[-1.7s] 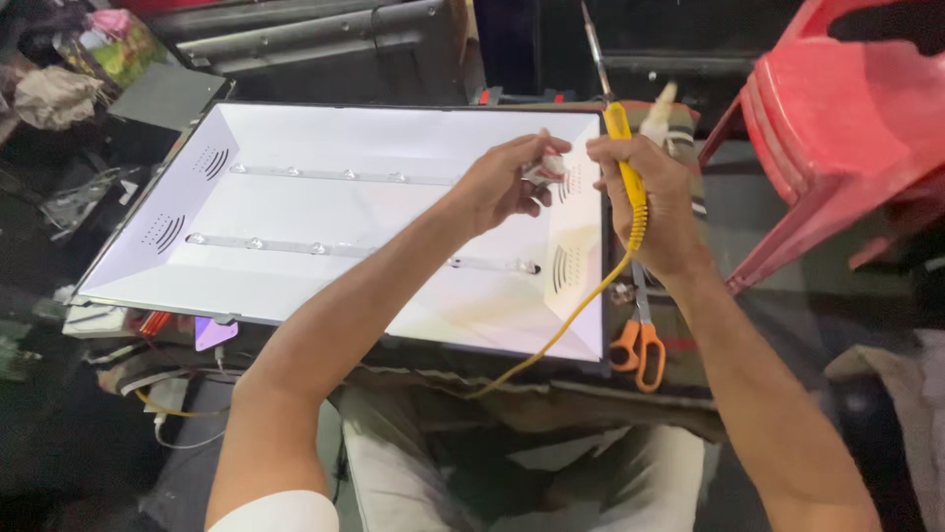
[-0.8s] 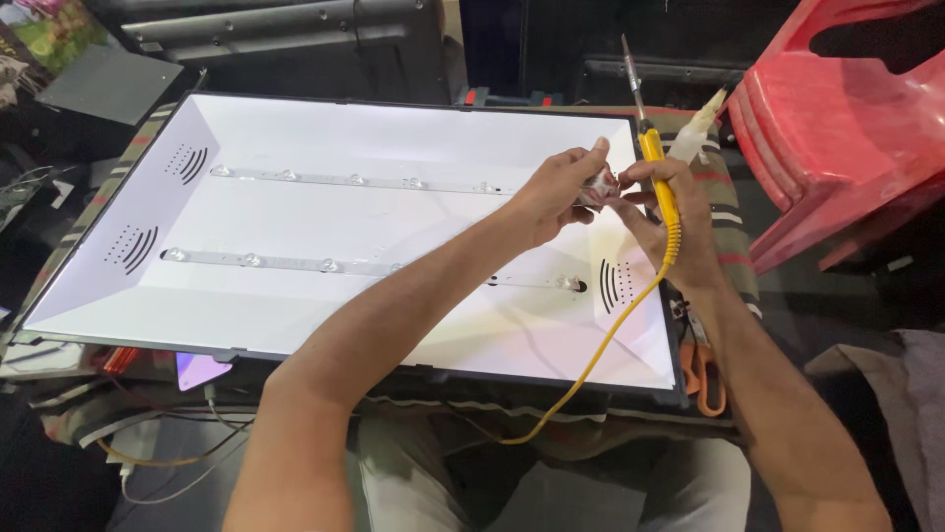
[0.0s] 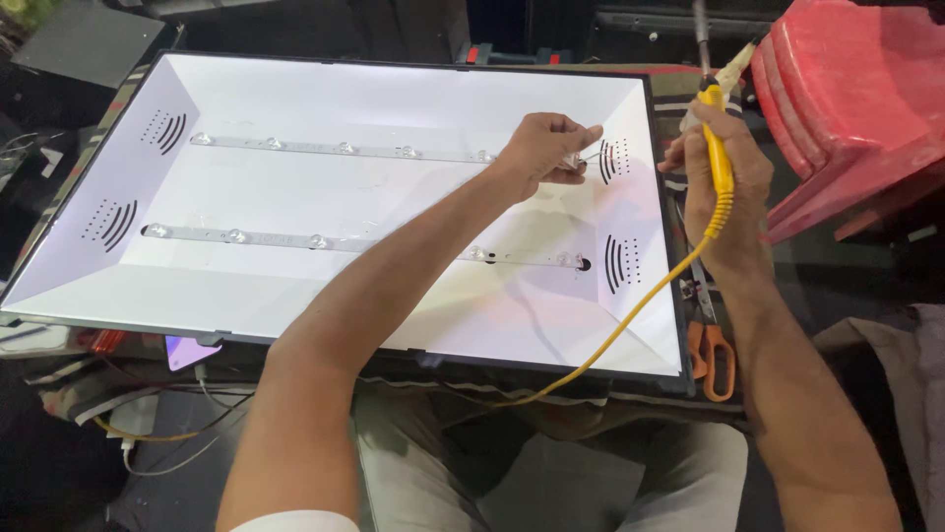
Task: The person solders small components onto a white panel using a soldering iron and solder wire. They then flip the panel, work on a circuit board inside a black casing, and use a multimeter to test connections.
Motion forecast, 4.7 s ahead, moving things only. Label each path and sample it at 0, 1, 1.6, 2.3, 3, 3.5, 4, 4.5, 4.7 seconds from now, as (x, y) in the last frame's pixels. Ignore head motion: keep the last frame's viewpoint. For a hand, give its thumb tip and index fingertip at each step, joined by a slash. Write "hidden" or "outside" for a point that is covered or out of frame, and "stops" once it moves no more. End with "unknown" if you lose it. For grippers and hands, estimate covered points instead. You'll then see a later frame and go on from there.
yellow soldering iron: (715, 126) (767, 182) (754, 173) (764, 169) (727, 168) (715, 167) stops
left hand: (602, 130)/(586, 146) (601, 145)/(595, 149) (594, 131)/(584, 135) (583, 132)/(572, 137) stops
right hand: (692, 136)/(691, 114) (805, 171)/(762, 170) (790, 158)/(744, 162) (795, 159)/(777, 157) (757, 155)/(737, 152) (745, 154)/(729, 155) (743, 151)/(722, 155) (739, 154)/(719, 156) (735, 154)/(716, 155)

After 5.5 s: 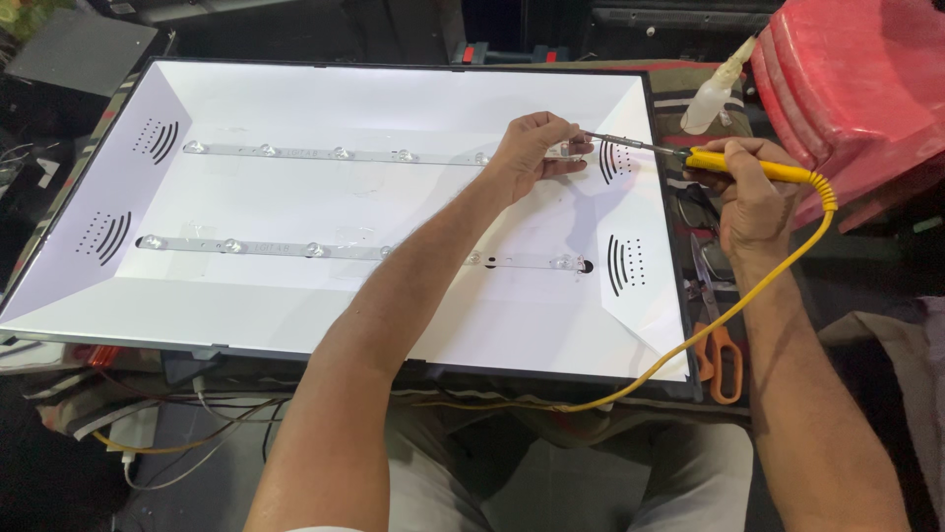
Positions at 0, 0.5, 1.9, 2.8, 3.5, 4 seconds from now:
yellow soldering iron: (710, 161) (709, 161) (705, 156) (725, 148) (711, 147) (708, 146)
right hand: (735, 143)/(716, 147) (734, 145)/(716, 146) (729, 138)/(711, 141) (753, 134)/(736, 133) (735, 130)/(716, 132) (734, 127)/(714, 130)

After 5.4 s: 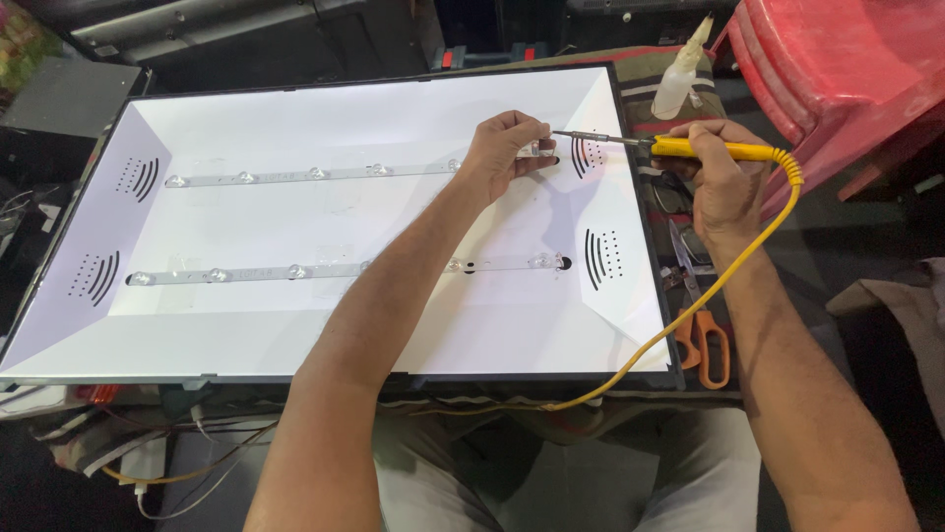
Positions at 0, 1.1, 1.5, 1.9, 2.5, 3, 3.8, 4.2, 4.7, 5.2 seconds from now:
yellow soldering iron: (676, 146) (702, 136) (719, 129) (738, 126) (751, 131) (753, 134) (777, 142) (770, 143) (766, 151) (752, 176)
small red and white solder wire box: (530, 148) (530, 143) (520, 243) (506, 251) stops
thin white lead wire: hidden (562, 137) (562, 137) (562, 137) (568, 142) (565, 150) stops
left hand: (547, 127)/(539, 131) (544, 115)/(538, 122) (531, 245)/(517, 242) (536, 132)/(542, 139) (567, 125)/(569, 136) (569, 146)/(568, 143) (563, 147)/(561, 148) (560, 148)/(559, 150) (559, 152)/(559, 149) (563, 156)/(561, 153)
right hand: (698, 128)/(680, 134) (732, 119)/(715, 120) (757, 115)/(731, 116) (780, 110)/(759, 107) (796, 119)/(782, 115) (794, 132)/(780, 120) (819, 143)/(791, 145) (812, 145)/(785, 144) (804, 151)/(777, 157) (795, 174)/(774, 179)

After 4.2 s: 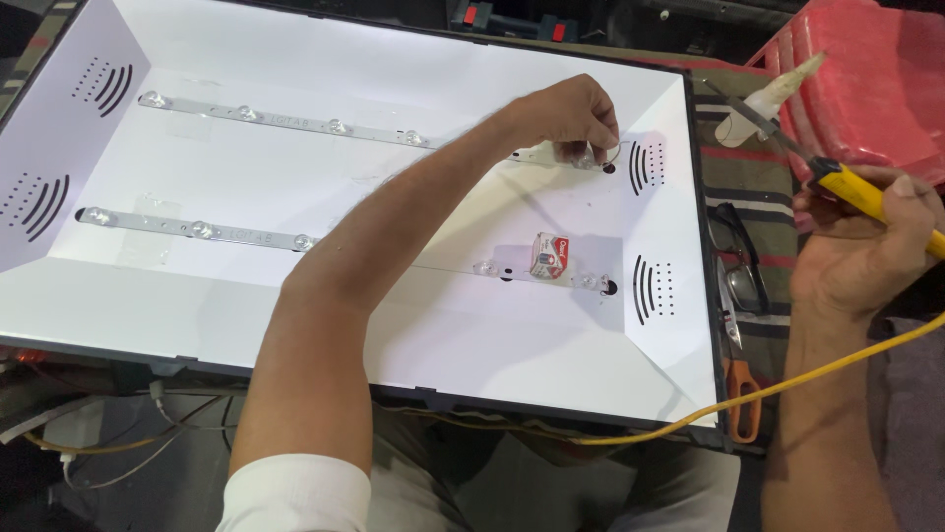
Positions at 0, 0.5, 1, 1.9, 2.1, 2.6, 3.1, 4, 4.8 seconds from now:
yellow soldering iron: (848, 186) (843, 194) (818, 217) (753, 226) (740, 217) (717, 206) (711, 202) stops
right hand: (895, 198)/(863, 190) (886, 203)/(853, 202) (869, 225)/(842, 225) (754, 227)/(754, 217) (742, 227)/(736, 210) (708, 217)/(707, 203) (703, 219)/(700, 200) stops

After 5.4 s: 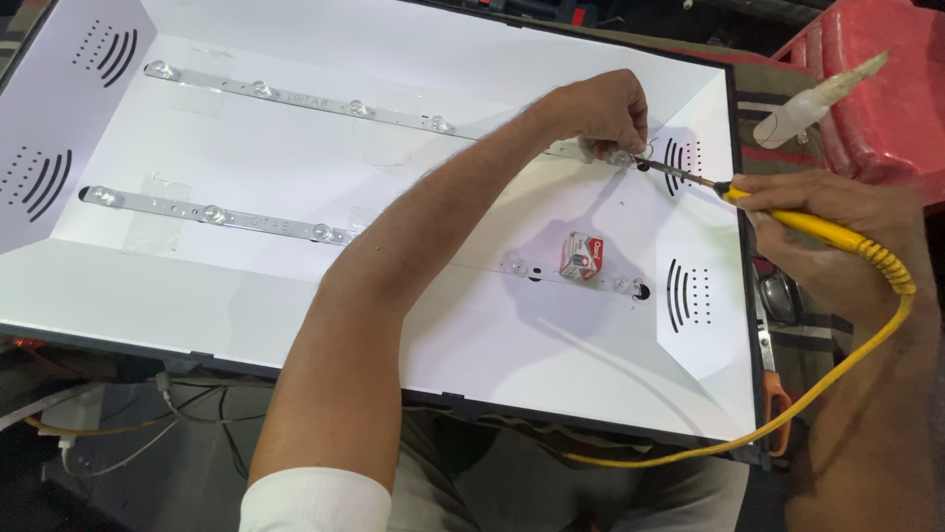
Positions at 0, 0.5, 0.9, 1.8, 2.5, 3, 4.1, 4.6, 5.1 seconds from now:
yellow soldering iron: (768, 207) (793, 215) (814, 220) (843, 221) (841, 225) (850, 249) (737, 269) (703, 267) (699, 263)
left hand: (641, 152)/(632, 147) (638, 155)/(632, 149) (636, 151)/(630, 147) (638, 152)/(640, 154) (626, 155)/(627, 155) (620, 161)/(625, 161) (618, 150)/(624, 149) (622, 144)/(628, 143) (624, 142)/(627, 142)
right hand: (753, 219)/(754, 201) (790, 221)/(784, 208) (820, 220)/(815, 212) (852, 213)/(852, 209) (853, 225)/(851, 218) (864, 247)/(867, 237) (732, 284)/(733, 260) (700, 280)/(690, 260) (697, 271)/(686, 255)

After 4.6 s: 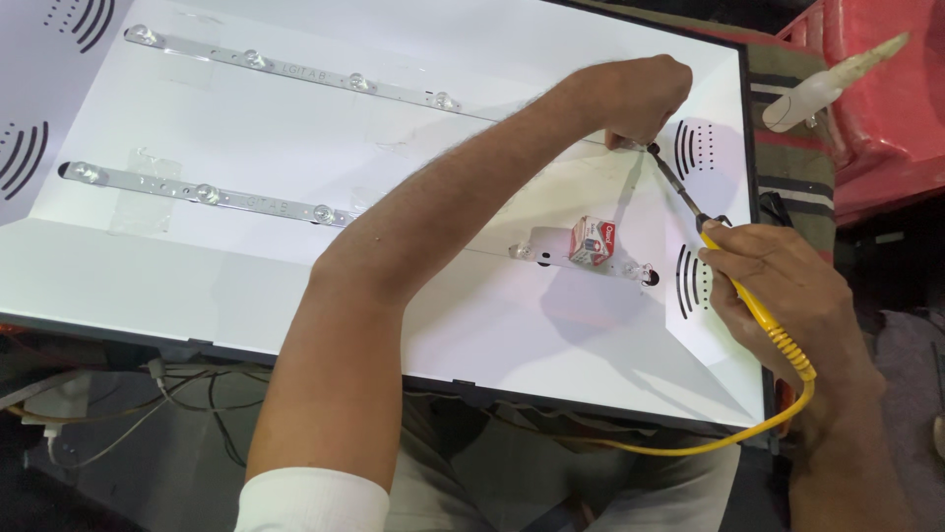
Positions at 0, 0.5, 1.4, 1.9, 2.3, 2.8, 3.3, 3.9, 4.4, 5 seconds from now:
yellow soldering iron: (721, 254) (716, 250) (718, 241) (736, 234) (748, 231) (741, 228) (738, 227) (756, 234) (844, 274) (858, 276)
left hand: (633, 126)/(639, 125) (635, 124)/(638, 124) (625, 133)/(634, 126) (622, 133)/(634, 128) (624, 132)/(631, 129) (624, 131)/(638, 125) (620, 133)/(634, 127) (612, 135)/(626, 130) (611, 132)/(622, 136) (630, 119)/(637, 115)
right hand: (716, 268)/(708, 247) (713, 258)/(704, 242) (715, 255)/(709, 236) (731, 244)/(729, 219) (747, 242)/(746, 215) (739, 238)/(740, 212) (736, 240)/(734, 215) (768, 262)/(768, 239) (855, 275)/(869, 262) (854, 273)/(874, 257)

